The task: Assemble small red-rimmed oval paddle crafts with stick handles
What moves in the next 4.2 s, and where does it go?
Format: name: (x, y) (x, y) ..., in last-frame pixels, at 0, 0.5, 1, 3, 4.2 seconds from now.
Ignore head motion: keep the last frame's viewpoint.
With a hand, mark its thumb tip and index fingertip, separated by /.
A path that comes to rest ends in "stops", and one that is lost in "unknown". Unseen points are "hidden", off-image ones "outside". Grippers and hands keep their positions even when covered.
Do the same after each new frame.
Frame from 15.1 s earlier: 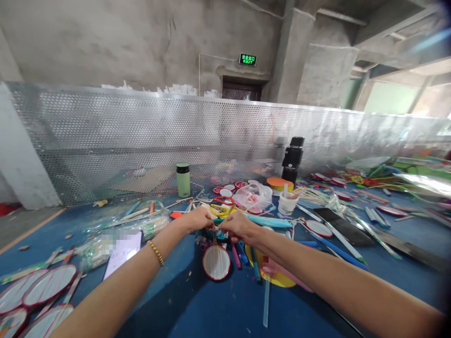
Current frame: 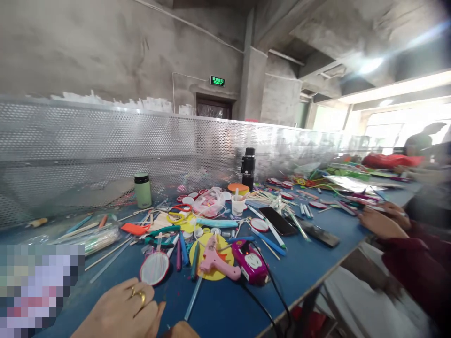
left hand: (157, 304)/(151, 321) (154, 307)/(139, 335) (151, 309)/(137, 334) (152, 300)/(144, 319) (128, 259)/(131, 268)

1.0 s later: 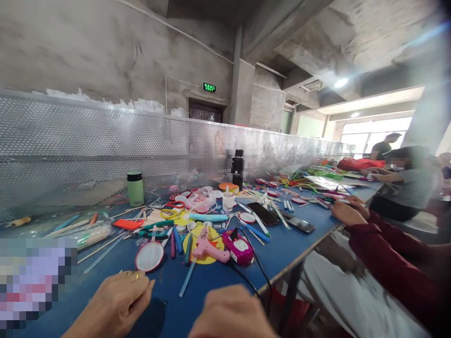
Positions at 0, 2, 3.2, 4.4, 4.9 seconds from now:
left hand: (150, 283)/(137, 305) (151, 277)/(143, 295) (124, 247)/(126, 257) (140, 228)/(149, 229) (142, 228)/(151, 228)
right hand: outside (251, 203)/(246, 207) (174, 207)/(172, 214) (166, 225)/(163, 226) (165, 226)/(160, 227)

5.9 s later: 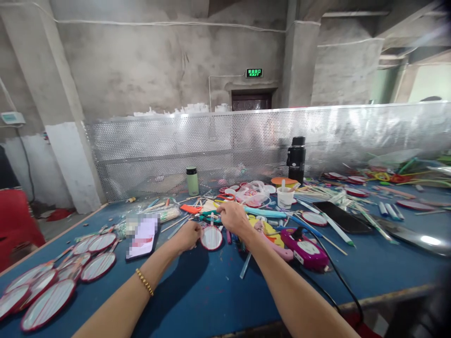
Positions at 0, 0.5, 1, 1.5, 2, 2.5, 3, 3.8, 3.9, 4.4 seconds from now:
red-rimmed oval paddle: (211, 238) (207, 226) (206, 222) (208, 223) (208, 220) (207, 222) stops
left hand: (203, 233)/(201, 238) (202, 221)/(201, 227) (201, 218)/(202, 223) (200, 220)/(202, 226) (199, 220)/(203, 224) (198, 220)/(201, 226) (198, 220)/(202, 224) (197, 222)/(198, 230) stops
right hand: (224, 212)/(216, 212) (222, 212)/(217, 217) (218, 220)/(212, 221) (219, 219)/(214, 222) (220, 218)/(216, 223) (219, 220)/(216, 227) (219, 220)/(215, 225) (217, 223)/(215, 229) stops

